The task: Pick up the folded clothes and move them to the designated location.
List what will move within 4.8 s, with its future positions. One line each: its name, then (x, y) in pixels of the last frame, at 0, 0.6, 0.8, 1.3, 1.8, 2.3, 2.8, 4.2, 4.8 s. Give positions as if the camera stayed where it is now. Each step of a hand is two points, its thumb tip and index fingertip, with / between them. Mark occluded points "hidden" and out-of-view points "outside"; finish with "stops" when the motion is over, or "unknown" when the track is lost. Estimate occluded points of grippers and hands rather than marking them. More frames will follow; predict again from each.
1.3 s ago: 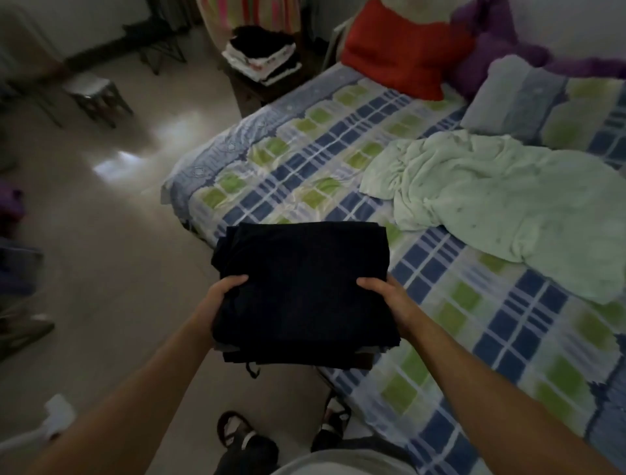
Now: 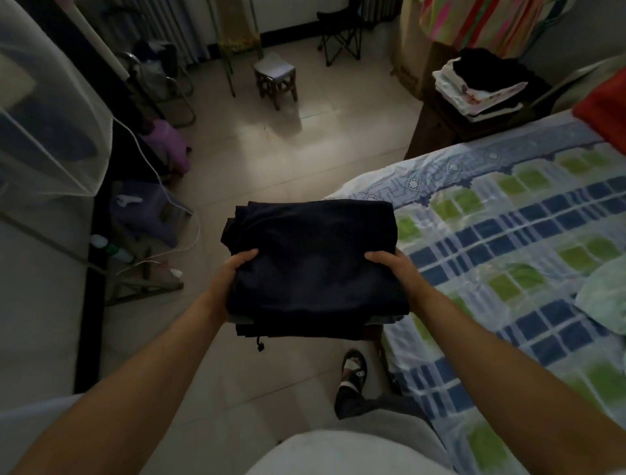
stack of folded dark clothes: (315, 264) (282, 152) (272, 122) (301, 77) (343, 35) (396, 15) (443, 21) (496, 64) (499, 58)
left hand: (260, 253)/(271, 254) (237, 140)/(248, 150) (232, 109)/(242, 119) (270, 57)/(277, 78) (320, 19)/(323, 30) outside/(381, 17) outside/(430, 22) (479, 48)/(477, 58) (477, 46)/(469, 52)
right hand: (364, 256)/(365, 246) (318, 140)/(321, 143) (307, 109)/(316, 117) (328, 68)/(337, 78) (370, 30)/(376, 36) (418, 16)/(425, 22) (459, 23)/(467, 33) (513, 71)/(520, 80) (511, 61)/(520, 73)

